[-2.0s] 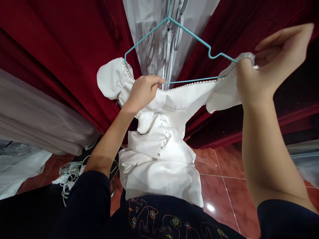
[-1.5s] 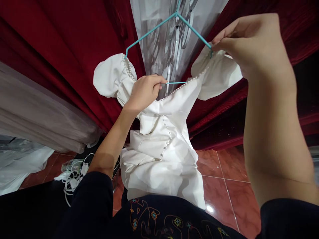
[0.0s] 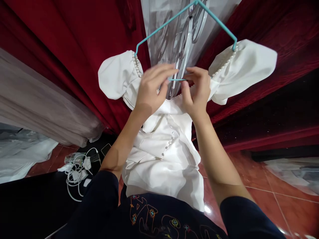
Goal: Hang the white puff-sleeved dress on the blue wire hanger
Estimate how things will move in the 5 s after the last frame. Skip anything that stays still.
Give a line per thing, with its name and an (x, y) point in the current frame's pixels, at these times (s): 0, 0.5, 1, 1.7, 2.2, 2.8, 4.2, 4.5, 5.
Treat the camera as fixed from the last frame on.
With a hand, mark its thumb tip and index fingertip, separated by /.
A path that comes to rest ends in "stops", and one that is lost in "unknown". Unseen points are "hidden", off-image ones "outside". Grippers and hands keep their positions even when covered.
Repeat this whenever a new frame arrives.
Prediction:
white puff-sleeved dress: (163, 136) (166, 133) (168, 139) (168, 139) (165, 138) (163, 140) (162, 144) (163, 141) (166, 141)
blue wire hanger: (177, 80) (173, 79) (173, 82) (169, 78) (178, 77) (171, 78) (183, 79) (186, 79) (188, 80)
left hand: (162, 82)/(175, 74) (109, 58)/(118, 53) (131, 98)/(134, 97) (165, 87)/(179, 84) (153, 84)/(168, 80) (146, 82)/(159, 79) (101, 74)/(94, 64) (119, 41)/(122, 23) (144, 40)/(137, 47)
right hand: (180, 88)/(181, 76) (183, 87)/(175, 83) (185, 87)/(176, 84) (180, 88)/(173, 79) unknown

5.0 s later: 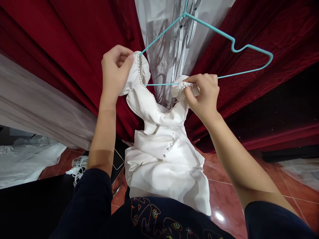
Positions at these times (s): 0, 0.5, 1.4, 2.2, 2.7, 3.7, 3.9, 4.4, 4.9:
blue wire hanger: (184, 83) (186, 82) (185, 83) (179, 84) (174, 85) (170, 84) (172, 84) (177, 81) (181, 81)
left hand: (139, 51)/(134, 57) (125, 58)/(128, 58) (161, 87)/(175, 86) (157, 88)/(171, 89) (163, 88)/(174, 88) (138, 105)/(145, 105) (150, 86)/(161, 82) (151, 89)/(159, 87) (149, 90)/(160, 86)
right hand: (186, 88)/(184, 87) (184, 88)/(183, 87) (246, 78)/(268, 66) (233, 37)/(226, 43) (176, 94)/(175, 84) (177, 86)/(174, 87) (180, 89)/(173, 87) (227, 67)/(232, 54) (232, 87)/(228, 85)

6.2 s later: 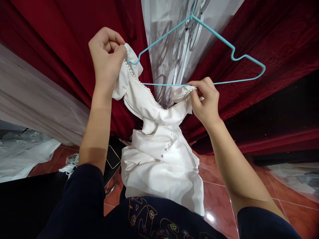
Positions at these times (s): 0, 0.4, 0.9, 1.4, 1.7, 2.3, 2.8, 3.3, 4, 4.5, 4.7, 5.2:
white puff-sleeved dress: (160, 143) (163, 140) (162, 142) (165, 139) (164, 139) (164, 140) (167, 140) (168, 141) (166, 141) (163, 141) (160, 143) (163, 145)
blue wire hanger: (184, 85) (188, 82) (188, 84) (187, 85) (180, 85) (169, 86) (174, 84) (172, 84) (175, 82) (177, 83) (181, 84) (181, 81)
left hand: (127, 51)/(123, 45) (145, 52)/(139, 37) (167, 88)/(175, 89) (164, 88)/(175, 89) (162, 87)/(171, 89) (144, 70)/(150, 50) (121, 64)/(120, 74) (122, 90)/(127, 90) (153, 89)/(165, 84) (154, 87)/(165, 84) (157, 87)/(169, 84) (154, 99)/(161, 91)
right hand: (192, 88)/(184, 87) (193, 88)/(187, 88) (209, 93)/(209, 79) (251, 41)/(259, 36) (238, 41)/(239, 31) (177, 90)/(170, 86) (179, 85)/(179, 87) (176, 85)/(176, 86) (206, 78)/(217, 57) (232, 70)/(234, 75) (203, 100)/(199, 101) (191, 87)/(183, 81)

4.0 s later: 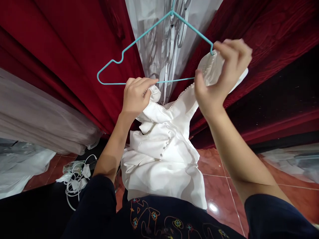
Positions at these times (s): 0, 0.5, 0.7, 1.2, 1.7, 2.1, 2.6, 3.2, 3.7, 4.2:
blue wire hanger: (167, 82) (169, 83) (172, 82) (172, 80) (174, 83) (175, 83) (179, 82) (179, 83) (174, 83) (165, 84)
left hand: (146, 90)/(157, 84) (146, 88)/(157, 84) (149, 87)/(160, 84) (148, 99)/(153, 91) (99, 55)/(96, 65) (136, 52)/(134, 46) (154, 87)/(165, 89) (151, 88)/(163, 90) (151, 89)/(163, 91) (147, 84)/(160, 84)
right hand: (196, 75)/(204, 54) (220, 66)/(222, 71) (195, 97)/(192, 98) (183, 85)/(174, 80) (185, 88)/(176, 81) (186, 88)/(176, 82) (210, 88)/(213, 73) (245, 41)/(237, 40) (225, 28)/(220, 25) (167, 94)/(163, 85)

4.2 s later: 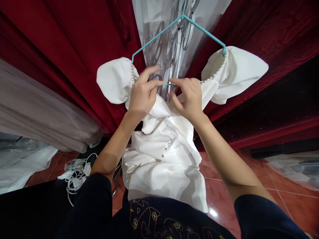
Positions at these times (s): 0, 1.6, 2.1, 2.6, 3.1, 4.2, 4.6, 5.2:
blue wire hanger: (169, 84) (171, 80) (174, 80) (179, 81) (181, 82) (183, 80) (182, 81) (175, 82)
left hand: (152, 84)/(164, 84) (141, 86)/(146, 84) (141, 87)/(147, 85) (141, 95)/(151, 89) (115, 59)/(110, 58) (151, 87)/(168, 85) (152, 87)/(168, 86) (146, 89)/(161, 85)
right hand: (171, 94)/(167, 85) (218, 57)/(216, 63) (212, 97)/(209, 96) (191, 86)/(183, 80) (193, 86)/(183, 83) (231, 82)/(242, 72) (253, 63)/(290, 44) (228, 35)/(256, 10)

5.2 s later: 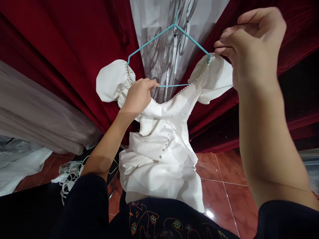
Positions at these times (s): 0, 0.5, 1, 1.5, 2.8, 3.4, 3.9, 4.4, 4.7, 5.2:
blue wire hanger: (172, 86) (169, 85) (164, 86) (164, 86) (171, 83) (173, 85) (176, 86) (175, 86) (177, 87) (172, 86)
left hand: (144, 91)/(159, 88) (150, 93)/(164, 88) (131, 74)/(130, 58) (107, 90)/(114, 88) (143, 86)/(150, 86) (116, 97)/(114, 96) (117, 41)/(110, 51) (121, 39)/(119, 40) (133, 61)/(136, 59) (130, 66)/(129, 60)
right hand: (220, 43)/(243, 23) (171, 94)/(169, 85) (172, 92)/(165, 88) (174, 91)/(167, 87) (206, 95)/(200, 90) (185, 90)/(179, 87) (184, 90)/(178, 87) (182, 89)/(176, 87) (184, 89)/(178, 87) (179, 90)/(174, 88)

